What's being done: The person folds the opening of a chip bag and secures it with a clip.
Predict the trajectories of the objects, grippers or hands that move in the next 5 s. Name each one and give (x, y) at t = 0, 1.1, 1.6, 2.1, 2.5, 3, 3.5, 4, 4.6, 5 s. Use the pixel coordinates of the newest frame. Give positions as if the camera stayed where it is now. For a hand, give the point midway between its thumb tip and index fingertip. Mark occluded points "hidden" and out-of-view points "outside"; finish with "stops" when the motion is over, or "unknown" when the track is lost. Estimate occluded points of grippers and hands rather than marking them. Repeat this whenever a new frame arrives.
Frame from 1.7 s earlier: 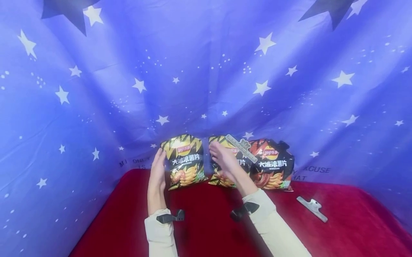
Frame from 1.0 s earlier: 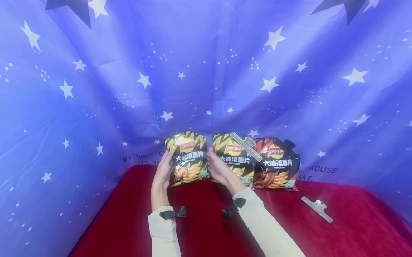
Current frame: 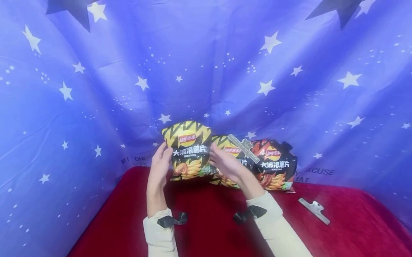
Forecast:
yellow and black Lay's chip bag: (189, 151) (236, 175) (234, 182) (234, 184) (235, 185) (235, 185) (233, 186) stops
left hand: (174, 145) (222, 163) (223, 171) (221, 174) (222, 175) (221, 169) (238, 159) (243, 163) stops
right hand: (217, 145) (265, 178) (264, 186) (263, 188) (264, 185) (265, 178) (261, 177) stops

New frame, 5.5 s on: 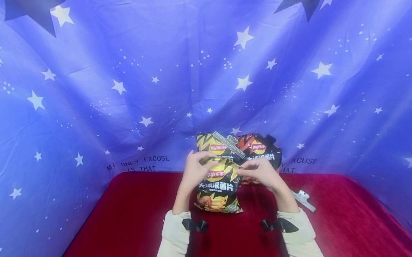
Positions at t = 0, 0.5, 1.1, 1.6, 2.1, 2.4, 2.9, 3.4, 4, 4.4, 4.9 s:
left hand: (223, 159) (219, 159) (216, 160) (215, 161) (214, 161) (216, 161) (221, 162) (221, 161) (221, 161) stops

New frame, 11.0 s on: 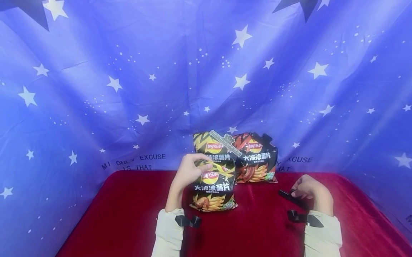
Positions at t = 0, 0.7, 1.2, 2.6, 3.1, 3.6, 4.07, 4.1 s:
glossy black bag clip: (294, 198) (282, 186) (270, 157) (264, 151) (257, 153) (252, 156) (245, 158) (245, 158)
right hand: (299, 195) (291, 184) (279, 156) (274, 147) (267, 149) (264, 150) (257, 153) (256, 154)

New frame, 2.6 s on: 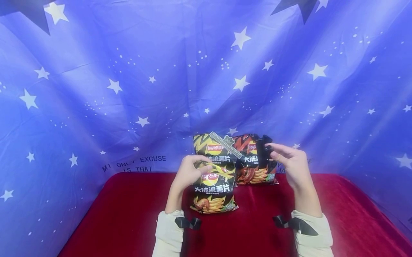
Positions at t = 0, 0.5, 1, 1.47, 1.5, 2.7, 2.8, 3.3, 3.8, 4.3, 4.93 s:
glossy black bag clip: (263, 152) (256, 154) (252, 157) (245, 159) (244, 159) (231, 168) (230, 168) (229, 168) (227, 169) (225, 169) (223, 171)
right hand: (274, 148) (267, 150) (264, 151) (257, 154) (256, 155) (240, 164) (240, 164) (239, 164) (237, 164) (235, 165) (233, 165)

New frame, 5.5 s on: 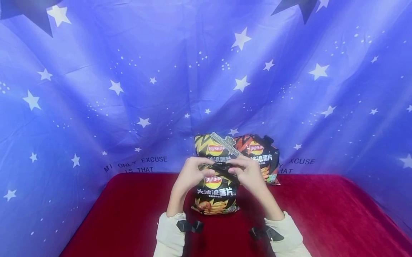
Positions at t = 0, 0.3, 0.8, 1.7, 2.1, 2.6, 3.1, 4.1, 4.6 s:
yellow and black Lay's chip bag: (216, 190) (216, 190) (216, 190) (215, 187) (215, 185) (215, 184) (215, 182) (211, 175) (188, 160)
glossy black bag clip: (223, 171) (223, 171) (224, 171) (224, 166) (226, 165) (227, 164) (228, 160) (225, 155) (200, 139)
left hand: (221, 169) (221, 168) (221, 168) (219, 162) (201, 156) (202, 175) (203, 172) (198, 162) (174, 148)
right hand: (233, 167) (233, 167) (233, 167) (238, 173) (238, 173) (241, 176) (242, 175) (240, 170) (218, 155)

